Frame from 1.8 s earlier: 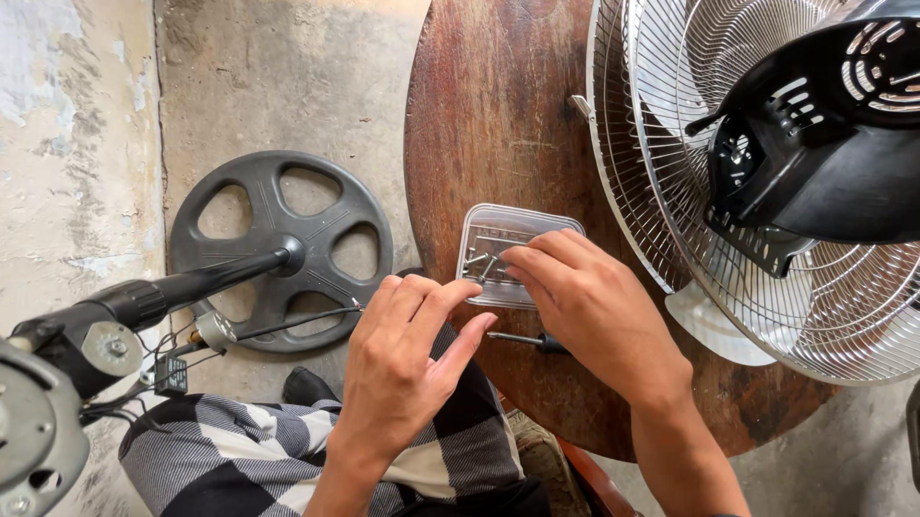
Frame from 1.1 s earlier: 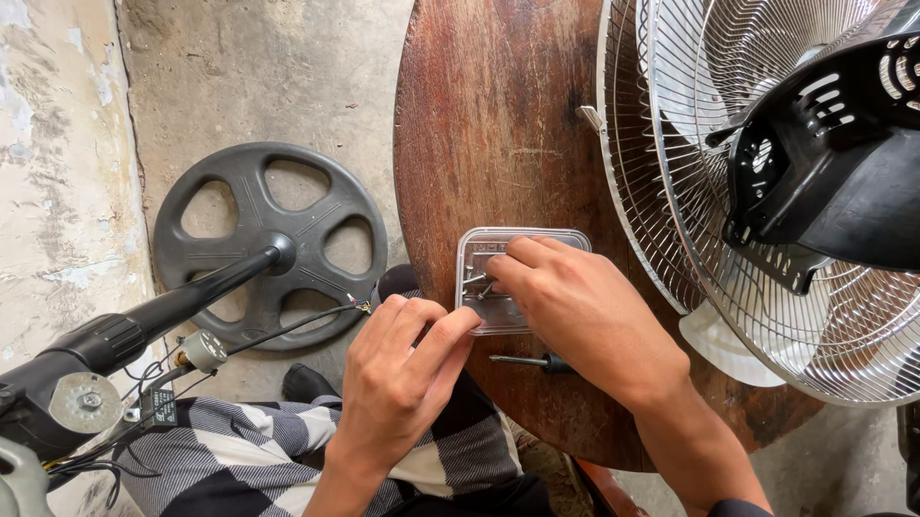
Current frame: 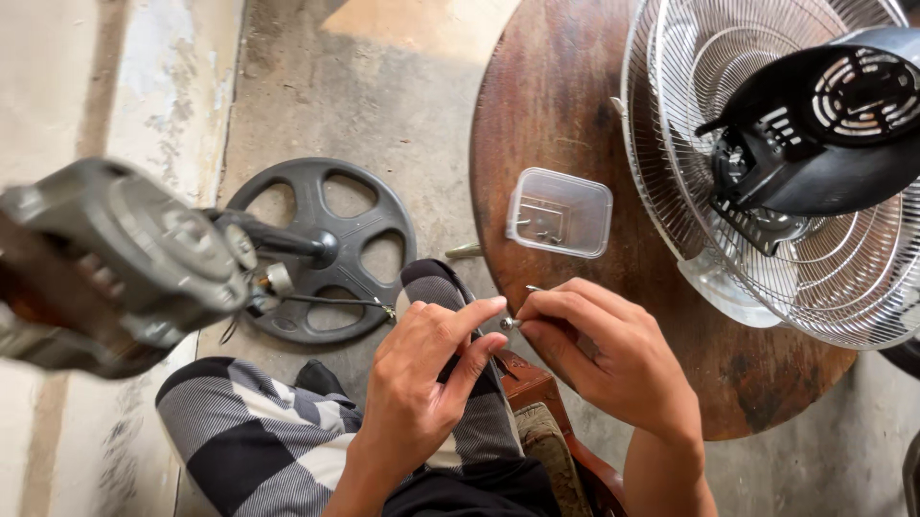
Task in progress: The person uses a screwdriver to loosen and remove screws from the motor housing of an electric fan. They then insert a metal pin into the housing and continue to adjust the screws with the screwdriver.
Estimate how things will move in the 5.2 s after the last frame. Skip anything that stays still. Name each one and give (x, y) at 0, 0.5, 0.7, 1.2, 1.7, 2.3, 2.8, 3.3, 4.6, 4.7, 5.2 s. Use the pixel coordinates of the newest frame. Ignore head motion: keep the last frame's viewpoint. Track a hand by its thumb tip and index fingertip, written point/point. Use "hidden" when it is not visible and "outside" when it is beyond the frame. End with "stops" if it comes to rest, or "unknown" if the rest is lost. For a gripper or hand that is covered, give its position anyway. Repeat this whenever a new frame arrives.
long silver bolt: (513, 323) (373, 445) (341, 471) (311, 491) (311, 498) (315, 490) (320, 491) (327, 492) (347, 481) (346, 484) (341, 491)
small silver nut: (506, 323) (370, 441) hidden hidden hidden (307, 485) (307, 488) (315, 491) hidden hidden hidden
left hand: (499, 343)/(493, 298) (372, 458)/(347, 445) (336, 484)/(309, 471) (297, 504)/(279, 496) (291, 515)/(283, 500) (307, 511)/(290, 495) (317, 511)/(287, 502) (318, 514)/(304, 500) (321, 493)/(327, 484) (319, 487)/(334, 488) (315, 513)/(318, 485)
right hand: (528, 329)/(530, 310) (403, 438)/(399, 426) (378, 457)/(371, 442) (355, 468)/(354, 459) (344, 488)/(342, 473) (352, 476)/(343, 460) (359, 475)/(357, 436) (361, 475)/(362, 447) (370, 474)/(368, 438) (369, 480)/(367, 445) (371, 479)/(369, 451)

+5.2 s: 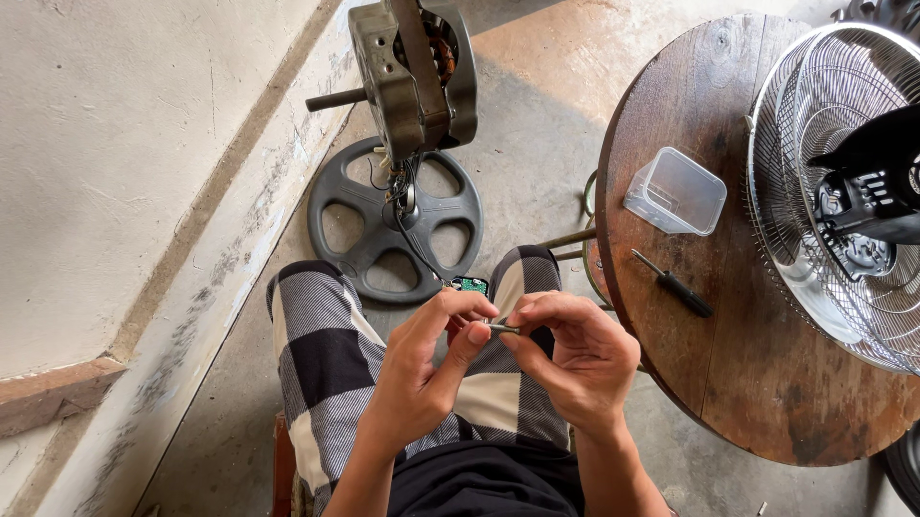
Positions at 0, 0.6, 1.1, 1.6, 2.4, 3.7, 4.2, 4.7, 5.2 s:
long silver bolt: (503, 327) (498, 307) (471, 299) (461, 303) (461, 302) (397, 264) (385, 172) (374, 36) (388, 41)
small silver nut: hidden hidden (477, 302) (470, 309) (473, 316) (480, 283) (504, 192) (510, 86) (466, 24)
left hand: (487, 329)/(486, 315) (485, 317)/(479, 297) (466, 309)/(467, 282) (457, 314)/(457, 298) (452, 315)/(460, 305) (392, 267)/(401, 260) (380, 185)/(371, 181) (367, 48)/(364, 46) (378, 50)/(378, 43)
right hand: (509, 342)/(529, 309) (512, 319)/(515, 299) (493, 306)/(490, 292) (477, 324)/(487, 296) (473, 311)/(485, 285) (472, 293)/(464, 277) (516, 204)/(513, 179) (515, 100)/(519, 68) (467, 39)/(470, 7)

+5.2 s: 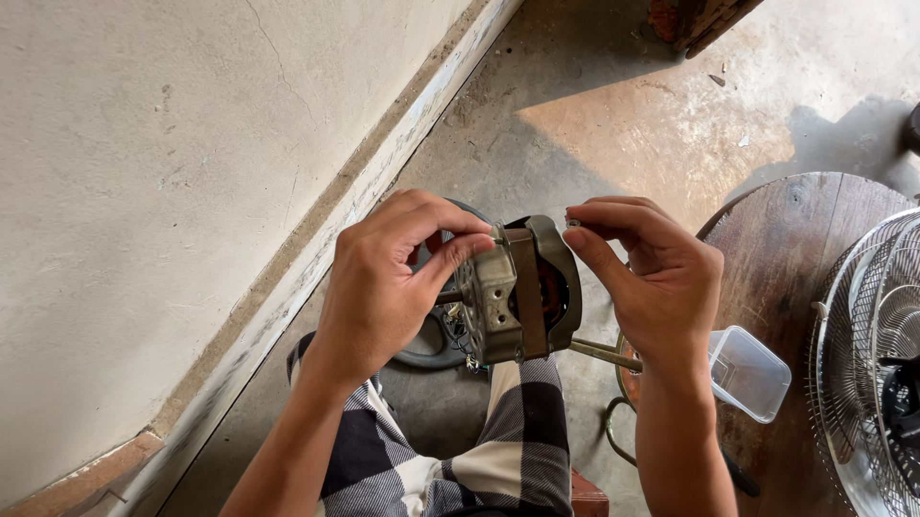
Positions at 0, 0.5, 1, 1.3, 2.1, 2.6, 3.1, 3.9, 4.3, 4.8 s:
small silver nut: (574, 223) (559, 223) (555, 227) (553, 229) (537, 228) (536, 233) (533, 232) (532, 229) hidden hidden
left hand: (484, 247)/(485, 239) (483, 256)/(481, 241) (474, 258)/(478, 237) (494, 250)/(495, 233) (500, 247)/(509, 229) (501, 249)/(507, 230) (500, 251)/(506, 230) (497, 251)/(504, 231) (496, 253)/(506, 232) (494, 265)/(526, 236)
right hand: (572, 237)/(581, 208) (559, 240)/(561, 211) (557, 243)/(555, 213) (555, 249)/(556, 220) (557, 233)/(543, 218) (551, 240)/(541, 223) (543, 237)/(541, 225) (543, 232)/(541, 222) (551, 240)/(541, 229) (554, 262)/(535, 238)

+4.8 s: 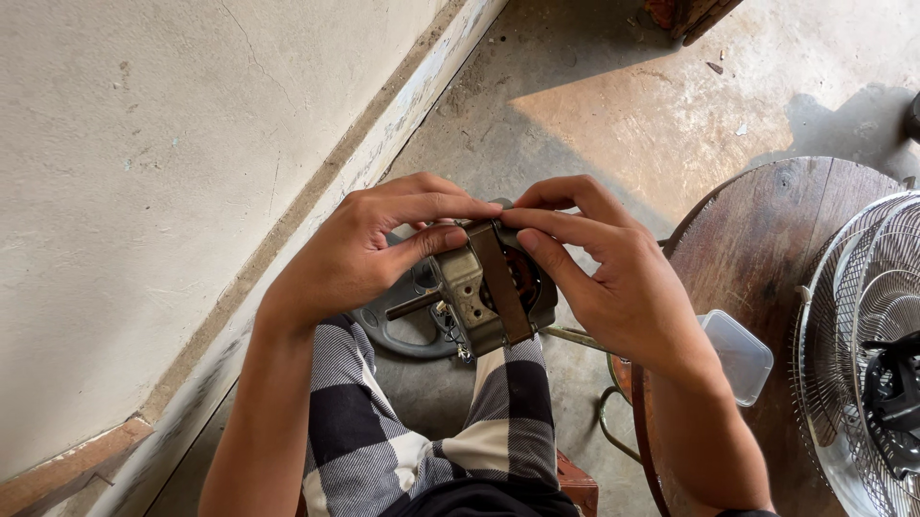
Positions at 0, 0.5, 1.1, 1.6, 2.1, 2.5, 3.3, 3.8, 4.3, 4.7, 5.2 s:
grey metal fan motor: (493, 284) (493, 292) (499, 280) (521, 282) (542, 275) (556, 265) (570, 255) (572, 253) (575, 253) (577, 244) (573, 228)
left hand: (466, 244)/(497, 215) (464, 247)/(494, 223) (464, 253)/(496, 214) (470, 279)/(495, 212) (508, 298)/(501, 247) (527, 293)/(508, 248) (557, 297)/(527, 263) (555, 301)/(528, 266) (521, 303)/(528, 273) (525, 299)/(539, 272) (532, 294)/(550, 267)
right hand: (524, 240)/(506, 217) (523, 245)/(507, 223) (473, 357)/(542, 264) (523, 341)/(571, 271) (561, 324)/(617, 278) (571, 323)/(618, 292) (578, 320)/(588, 305) (562, 317)/(573, 304) (550, 315)/(572, 303) (541, 305)/(575, 291) (553, 292)/(583, 274)

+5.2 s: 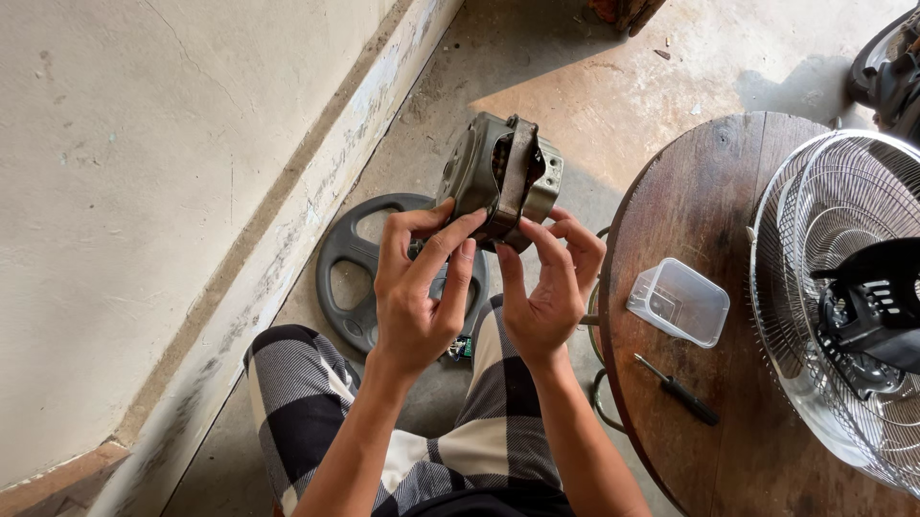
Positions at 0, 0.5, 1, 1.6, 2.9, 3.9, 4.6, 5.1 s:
left hand: (468, 243)/(479, 214) (473, 236)/(483, 208) (493, 210)/(484, 198) (493, 212)/(487, 193) (483, 218)/(490, 198) (484, 215)/(490, 198) (488, 211)/(479, 179) (490, 202)/(474, 158)

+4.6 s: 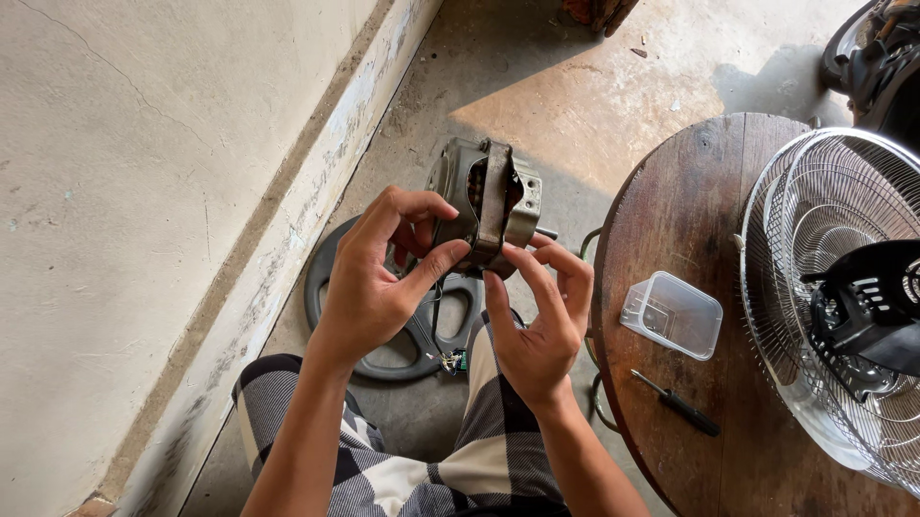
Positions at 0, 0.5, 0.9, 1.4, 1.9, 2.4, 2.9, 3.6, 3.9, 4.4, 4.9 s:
left hand: (463, 250)/(451, 218) (464, 241)/(443, 197) (457, 245)/(444, 195) (456, 249)/(442, 196) (451, 247)/(442, 194) (474, 239)/(449, 164) (465, 245)/(448, 165) (467, 239)/(444, 170) (466, 245)/(450, 174) stops

